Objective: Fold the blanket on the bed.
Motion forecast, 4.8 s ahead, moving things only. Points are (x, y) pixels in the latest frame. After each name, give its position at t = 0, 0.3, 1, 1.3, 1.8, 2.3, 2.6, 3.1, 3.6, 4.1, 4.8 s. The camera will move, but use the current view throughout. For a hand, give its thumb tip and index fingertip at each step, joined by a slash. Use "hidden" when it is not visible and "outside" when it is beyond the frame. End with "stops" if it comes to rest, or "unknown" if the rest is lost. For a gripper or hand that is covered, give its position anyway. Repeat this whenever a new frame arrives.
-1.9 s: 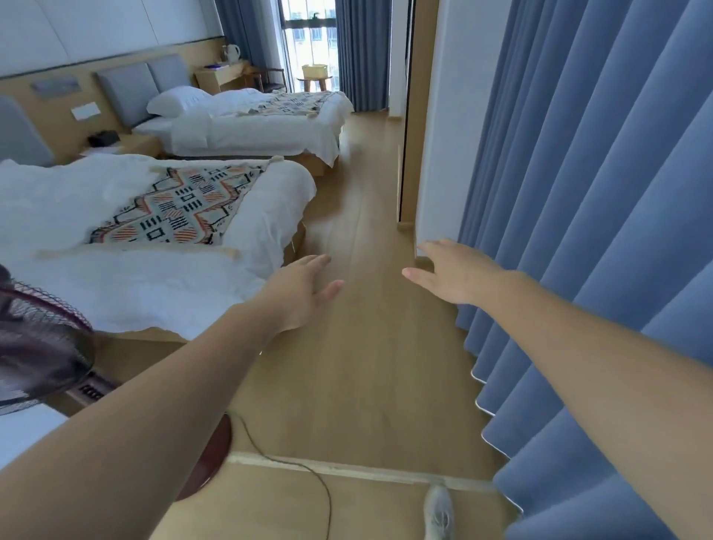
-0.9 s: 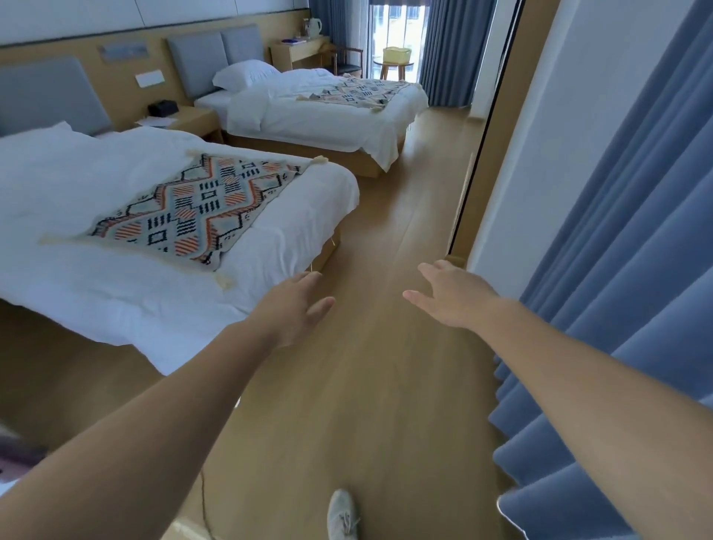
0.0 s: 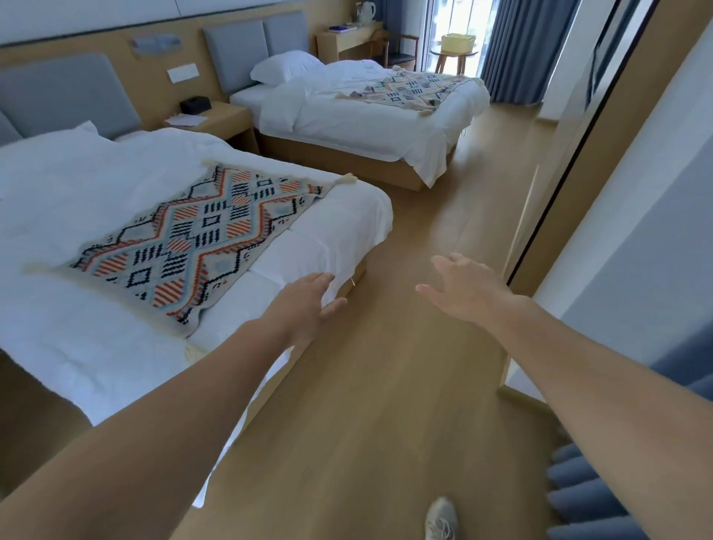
patterned knit blanket with tassels: (203, 234) (203, 234) (203, 234) (203, 234) (203, 234) (203, 234) (203, 234) (203, 234) (203, 234) (203, 234) (217, 230)
left hand: (343, 299)/(331, 271) (374, 244)/(356, 226) (345, 183)/(329, 176) (330, 167)/(317, 163) (327, 142)/(311, 142) (299, 145)/(284, 147) (268, 158)/(254, 160) (250, 194)/(236, 196) (236, 198)/(222, 197) (235, 205)/(221, 205) (232, 202)/(219, 203)
right hand: (419, 283)/(436, 269) (440, 223)/(446, 210) (383, 166)/(385, 158) (361, 151)/(363, 145) (350, 128)/(347, 127) (319, 130)/(319, 131) (292, 148)/(289, 147) (264, 192)/(256, 188) (235, 184)/(229, 179) (219, 172)/(213, 167) (235, 162)/(237, 160)

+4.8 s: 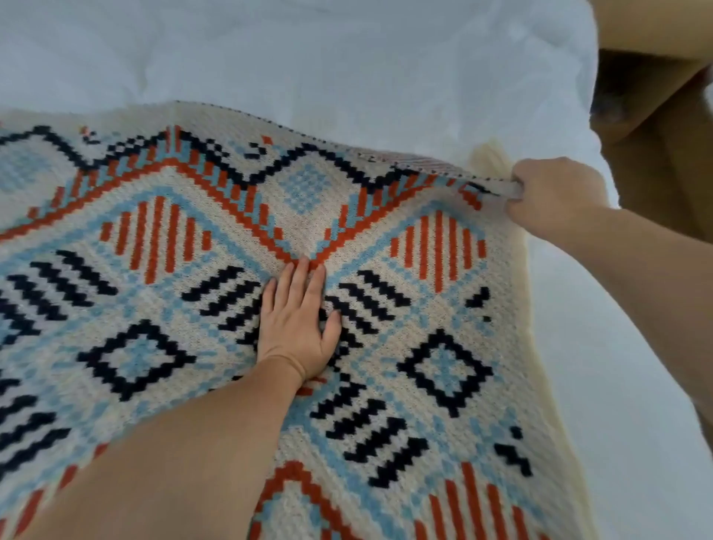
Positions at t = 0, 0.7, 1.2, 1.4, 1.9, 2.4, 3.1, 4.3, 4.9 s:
patterned knit blanket with tassels: (200, 345) (153, 395) (114, 517) outside (207, 463) outside outside (152, 494) (161, 489)
left hand: (334, 307)/(318, 263) (311, 401)/(315, 413) outside outside outside unknown
right hand: (517, 194)/(525, 195) (677, 440)/(662, 451) outside outside outside outside unknown

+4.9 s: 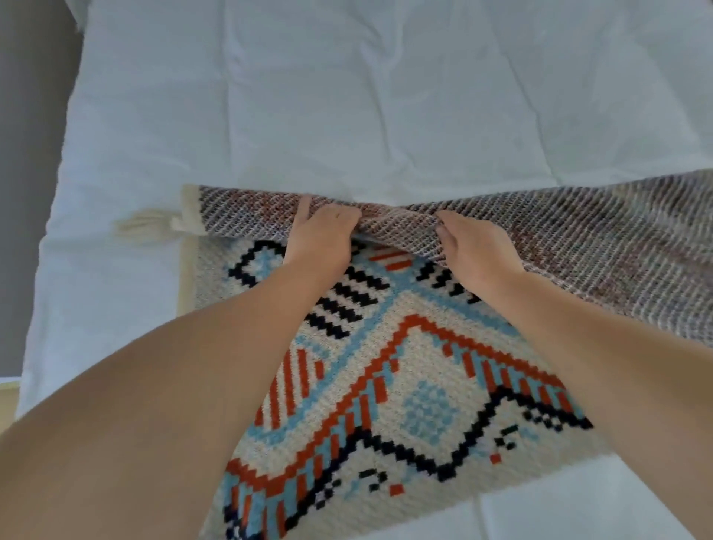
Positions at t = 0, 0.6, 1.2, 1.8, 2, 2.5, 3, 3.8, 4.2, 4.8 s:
patterned knit blanket with tassels: (501, 312) (509, 286) (510, 290) (494, 297) (487, 293) (475, 287) (469, 295) (468, 304) (462, 299) (468, 300)
left hand: (335, 233)/(356, 206) (369, 213)/(332, 247) (304, 271)/(323, 236) (309, 354)/(297, 303) (313, 363)/(290, 298) (255, 428)/(256, 386) (232, 444)/(252, 406) (141, 438)/(168, 416) (202, 500)/(204, 462) (172, 527)/(156, 479)
right hand: (442, 224)/(441, 215) (395, 280)/(385, 230) (369, 295)/(388, 247) (346, 341)/(366, 343) (321, 355)/(367, 371) (342, 394)/(290, 357) (306, 431)/(293, 400) (311, 409)/(308, 403) (347, 429)/(329, 430) (477, 420)/(453, 359)

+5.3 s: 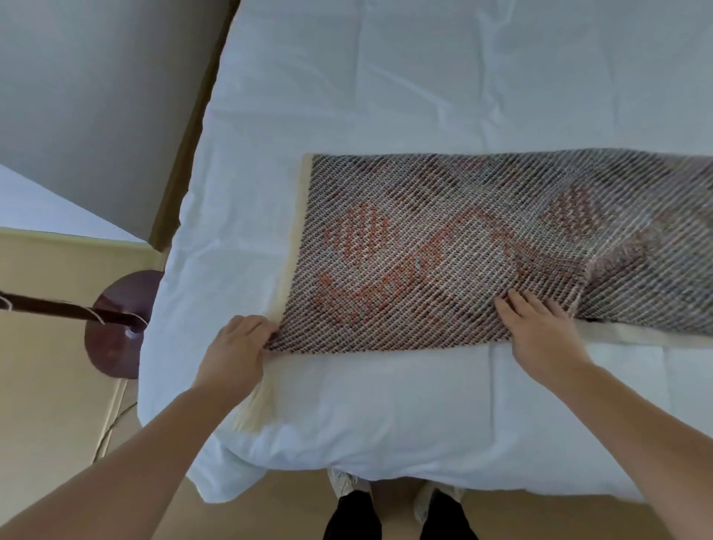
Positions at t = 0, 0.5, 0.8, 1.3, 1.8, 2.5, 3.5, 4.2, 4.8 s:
patterned knit blanket with tassels: (524, 247) (521, 250) (521, 250) (521, 250) (521, 250) (546, 263) outside outside (584, 259)
left hand: (248, 354)/(271, 331) (446, 358)/(446, 308) (541, 326)/(556, 281) (648, 329)/(626, 289) outside outside outside outside (536, 380)/(541, 406)
right hand: (522, 339)/(505, 303) (599, 329)/(610, 301) (679, 330)/(665, 292) outside outside outside outside outside outside

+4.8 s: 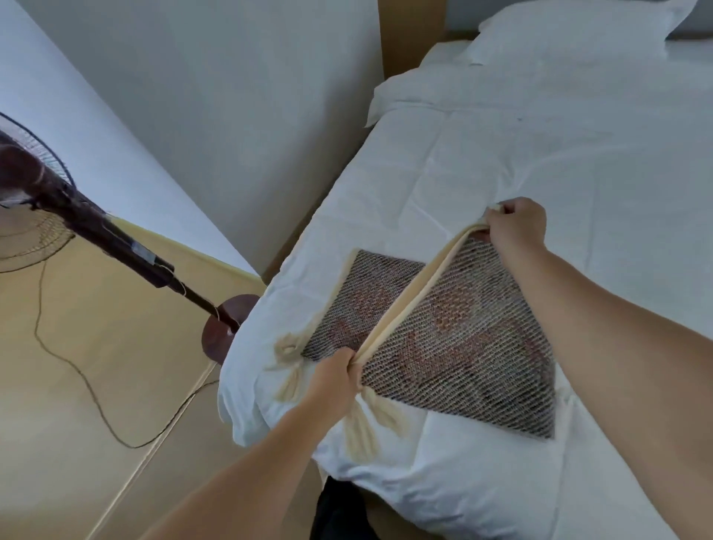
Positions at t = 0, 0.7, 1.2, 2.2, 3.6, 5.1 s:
patterned knit blanket with tassels: (446, 340) (400, 333) (376, 331) (410, 319) (411, 324) (358, 315)
left hand: (356, 360)/(355, 371) (301, 336)/(300, 340) (297, 338)/(296, 339) (419, 349)/(413, 322) (462, 361)/(453, 340) (334, 277)/(330, 263)
right hand: (489, 207)/(487, 211) (375, 236)/(374, 238) (356, 248)/(353, 248) (478, 303)/(505, 292) (478, 306)/(476, 303) (352, 261)/(367, 249)

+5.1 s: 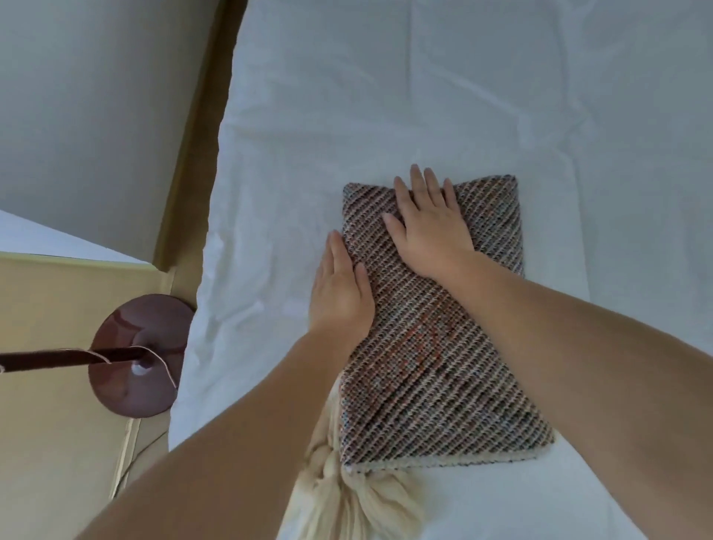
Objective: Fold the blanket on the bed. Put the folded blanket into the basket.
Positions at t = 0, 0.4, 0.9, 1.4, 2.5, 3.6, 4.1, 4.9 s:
patterned knit blanket with tassels: (429, 328) (429, 328) (429, 328) (442, 319) hidden hidden hidden hidden
left hand: (362, 263)/(334, 231) (380, 219)/(351, 194) (392, 313)/(352, 283) (399, 278)/(385, 284) unknown
right hand: (383, 213)/(395, 177) (467, 224)/(502, 191) (483, 411)/(510, 368) (496, 290)/(502, 284) unknown

